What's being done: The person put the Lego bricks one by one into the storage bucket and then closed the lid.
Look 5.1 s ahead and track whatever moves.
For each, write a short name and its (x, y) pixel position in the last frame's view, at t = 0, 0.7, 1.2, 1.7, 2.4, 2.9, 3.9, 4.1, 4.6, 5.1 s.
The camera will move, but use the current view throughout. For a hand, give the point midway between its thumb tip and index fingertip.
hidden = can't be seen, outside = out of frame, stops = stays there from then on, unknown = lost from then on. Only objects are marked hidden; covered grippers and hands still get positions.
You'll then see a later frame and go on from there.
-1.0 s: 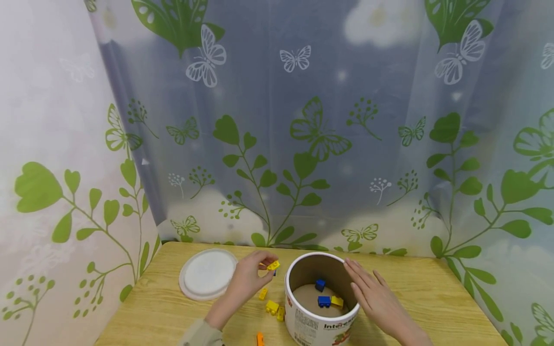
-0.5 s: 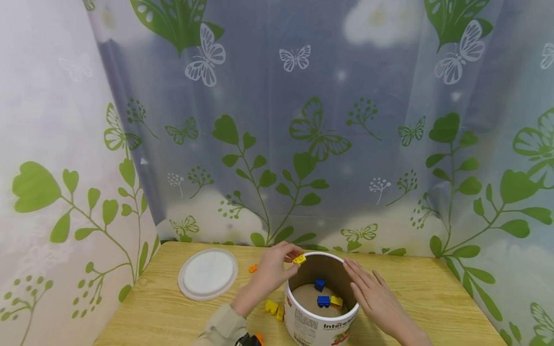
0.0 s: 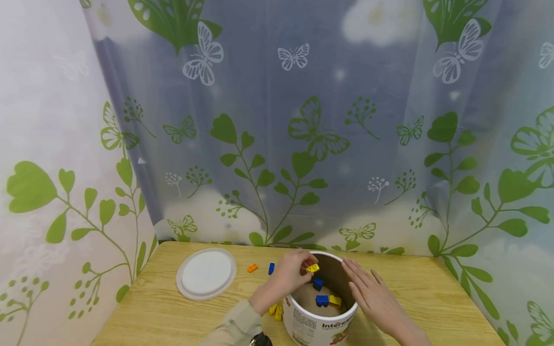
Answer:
small yellow Lego brick: (313, 268) (314, 308) stops
orange Lego brick: (258, 338) (258, 338) (258, 338) (258, 338) (258, 338) (258, 335) (260, 303) (262, 289) (272, 274) (300, 266)
left hand: (313, 264) (316, 263) (305, 251) (281, 253) (272, 293) (267, 325) (266, 299) (268, 284) (277, 269) (303, 262)

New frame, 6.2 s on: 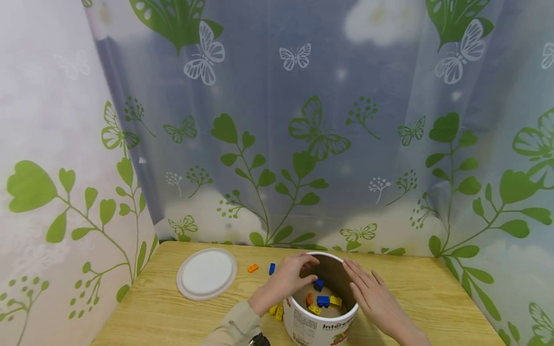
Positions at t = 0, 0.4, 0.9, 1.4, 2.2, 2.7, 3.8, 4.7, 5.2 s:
golden yellow Lego brick: (261, 293) (261, 293) (261, 293) (261, 293) (260, 291) (266, 273) (304, 261) (303, 288) (303, 288)
left hand: (316, 265) (306, 253) (283, 249) (270, 273) (265, 286) (269, 268) (307, 257) (316, 262) (300, 249)

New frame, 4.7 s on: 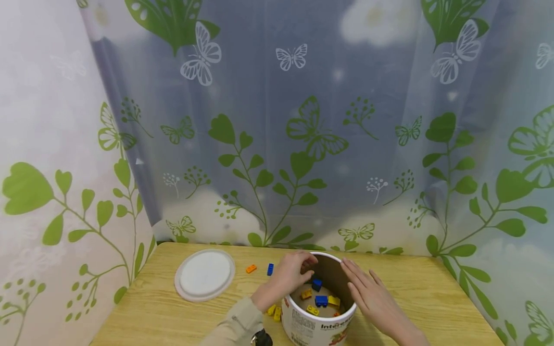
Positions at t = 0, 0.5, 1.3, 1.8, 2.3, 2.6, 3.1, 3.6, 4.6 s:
large yellow Lego brick: (271, 310) (271, 310) (271, 310) (269, 307) (267, 303) (265, 291) (267, 275) (282, 262) (310, 272)
left hand: (314, 263) (298, 249) (275, 283) (273, 304) (272, 300) (270, 286) (273, 271) (287, 259) (314, 269)

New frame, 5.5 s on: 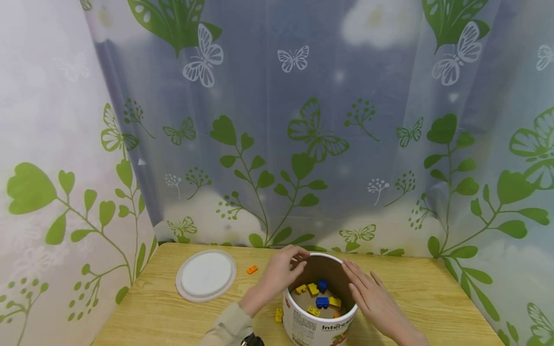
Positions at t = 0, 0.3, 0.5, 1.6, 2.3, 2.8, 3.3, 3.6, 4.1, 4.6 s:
narrow yellow Lego brick: (279, 315) (279, 315) (279, 315) (279, 314) (273, 298) (269, 271) (288, 262) (302, 266) (313, 276) (307, 292)
left hand: (306, 254) (294, 252) (285, 255) (282, 309) (276, 293) (272, 266) (290, 258) (304, 263) (314, 271) (314, 265)

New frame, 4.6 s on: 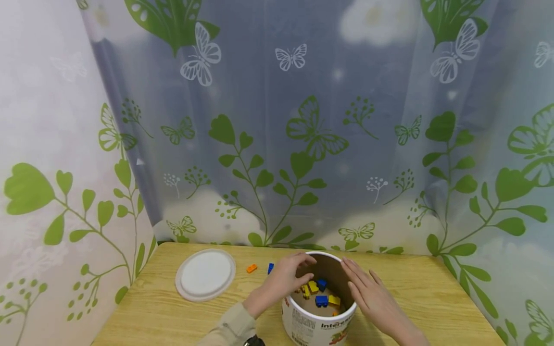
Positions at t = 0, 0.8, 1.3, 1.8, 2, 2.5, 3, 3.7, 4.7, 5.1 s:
orange Lego brick: (251, 268) hidden hidden (253, 269) (252, 270) (258, 263) (267, 256) (301, 262) (315, 287) (309, 301)
left hand: (313, 264) (270, 246) (259, 255) (257, 263) (257, 265) (263, 259) (271, 252) (305, 258) (317, 275) (308, 256)

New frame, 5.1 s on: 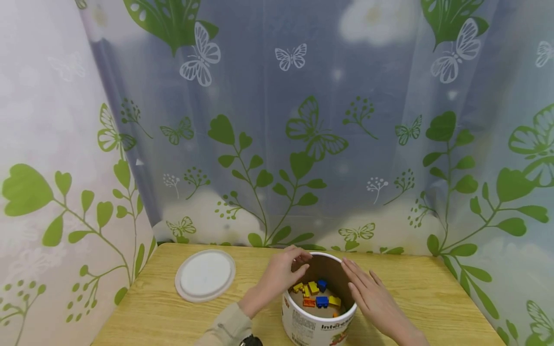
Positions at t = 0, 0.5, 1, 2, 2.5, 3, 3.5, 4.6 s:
blue Lego brick: (270, 269) (270, 269) (270, 269) (271, 269) (278, 259) (294, 257) (310, 267) (329, 316)
left hand: (308, 257) (279, 250) (273, 260) (277, 263) (284, 253) (300, 252) (315, 263) (318, 272)

